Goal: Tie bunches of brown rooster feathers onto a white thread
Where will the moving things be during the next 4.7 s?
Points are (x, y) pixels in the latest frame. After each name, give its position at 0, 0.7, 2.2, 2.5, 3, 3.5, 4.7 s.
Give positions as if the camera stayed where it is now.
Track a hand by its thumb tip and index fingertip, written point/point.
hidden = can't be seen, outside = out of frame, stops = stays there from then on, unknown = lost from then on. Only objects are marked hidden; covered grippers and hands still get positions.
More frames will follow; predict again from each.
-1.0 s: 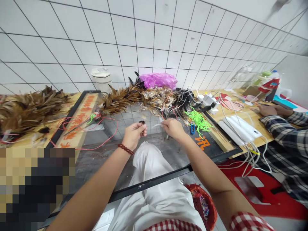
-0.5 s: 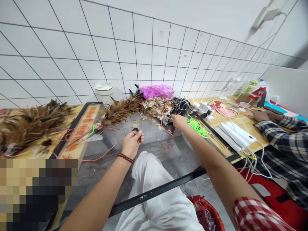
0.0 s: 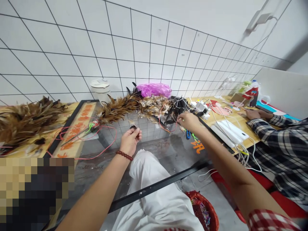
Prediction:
right hand: (179, 121)/(179, 120) (191, 116)/(191, 113) (160, 129)/(159, 131) (155, 124)/(155, 122) (154, 131)/(151, 133) (149, 131)/(149, 132) (153, 132)/(152, 130)

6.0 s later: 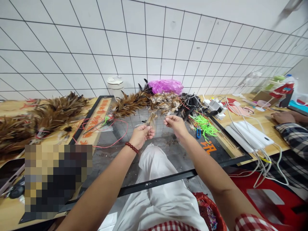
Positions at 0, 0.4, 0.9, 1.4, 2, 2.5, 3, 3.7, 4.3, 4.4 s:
small bunch of brown feathers: (151, 119) (155, 123) (154, 120) (154, 120) (145, 121) (142, 119) (150, 122) (150, 122) (156, 120) (156, 120)
left hand: (152, 127)/(152, 129) (158, 130)/(157, 131) (156, 128)/(156, 129) (157, 130)/(158, 131) (153, 126)/(153, 128) (147, 121)/(146, 122) (154, 127)/(154, 127) (155, 127)/(155, 128) (160, 134)/(160, 134) (160, 132)/(161, 133)
right hand: (165, 119)/(165, 119) (158, 121)/(160, 121) (156, 124)/(157, 127) (156, 125)/(157, 126) (159, 127)/(160, 113) (155, 130)/(157, 129) (154, 126)/(156, 127) (152, 137)/(153, 119) (158, 129)/(156, 132) (157, 127)/(155, 130)

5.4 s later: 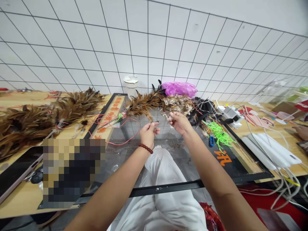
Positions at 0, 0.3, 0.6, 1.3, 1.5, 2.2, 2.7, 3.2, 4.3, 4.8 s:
small dark feather: (157, 123) (157, 123) (157, 123) (157, 123) (155, 125) hidden hidden hidden (165, 124) hidden
small bunch of brown feathers: (150, 118) (154, 119) (155, 120) (145, 117) (141, 118) (143, 117) (153, 119) (161, 118) (158, 119) (156, 119)
left hand: (156, 122)/(156, 124) (159, 123)/(160, 126) (159, 125)/(160, 127) (153, 120)/(154, 123) (147, 118)/(148, 121) (150, 120)/(151, 122) (161, 125)/(160, 127) (162, 126)/(161, 128) (161, 126)/(161, 128) (159, 126)/(160, 126)
right hand: (169, 112)/(170, 116) (165, 117)/(167, 119) (161, 122)/(164, 125) (163, 124)/(159, 120) (163, 130)/(155, 126) (159, 125)/(158, 127) (164, 119)/(165, 120) (169, 118)/(168, 117) (165, 119)/(166, 122) (161, 122)/(163, 126)

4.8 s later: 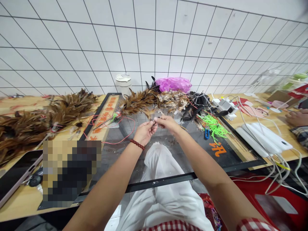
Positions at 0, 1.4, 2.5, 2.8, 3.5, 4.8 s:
long dark feather: hidden hidden (175, 116) (167, 116) (168, 115) (165, 111)
right hand: (154, 118)/(157, 123) (160, 122)/(156, 123) (183, 119)/(177, 114) (169, 124)/(164, 124) (168, 124)/(167, 124) (161, 117)/(162, 120)

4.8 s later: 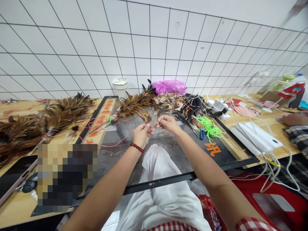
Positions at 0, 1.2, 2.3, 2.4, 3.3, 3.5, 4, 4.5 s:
small bunch of brown feathers: (146, 118) (143, 117) (144, 117) (144, 118) (148, 118) (150, 118) (154, 119) (156, 118)
long dark feather: (160, 113) hidden hidden hidden (154, 113) (156, 111) (160, 113) (163, 113)
left hand: (151, 124)/(150, 126) (148, 121)/(148, 124) (149, 123)/(148, 126) (149, 123)/(149, 125) (152, 125)/(152, 127) (155, 126)/(154, 128) (158, 128)/(156, 132) (159, 129)/(159, 132)
right hand: (157, 119)/(158, 122) (158, 124)/(156, 124) (163, 117)/(163, 120) (161, 117)/(161, 119) (153, 124)/(154, 124) (153, 124)/(154, 124) (154, 129)/(156, 129) (154, 125)/(158, 128)

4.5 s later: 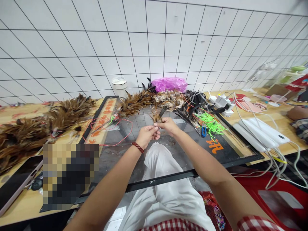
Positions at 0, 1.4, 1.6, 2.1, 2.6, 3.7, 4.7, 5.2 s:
small bunch of brown feathers: (156, 116) (149, 117) (149, 117) (146, 117) (152, 116) (149, 119) (161, 119) (148, 119)
left hand: (159, 127)/(159, 130) (153, 123)/(153, 126) (154, 124)/(154, 127) (152, 124)/(152, 126) (155, 126)/(154, 129) (153, 125)/(153, 125) (161, 129)/(161, 132) (152, 124)/(153, 125)
right hand: (154, 124)/(158, 126) (155, 126)/(155, 126) (155, 125)/(154, 126) (154, 124)/(153, 124) (155, 124)/(155, 124) (153, 127)/(152, 114) (154, 126)/(158, 127) (150, 132)/(151, 114)

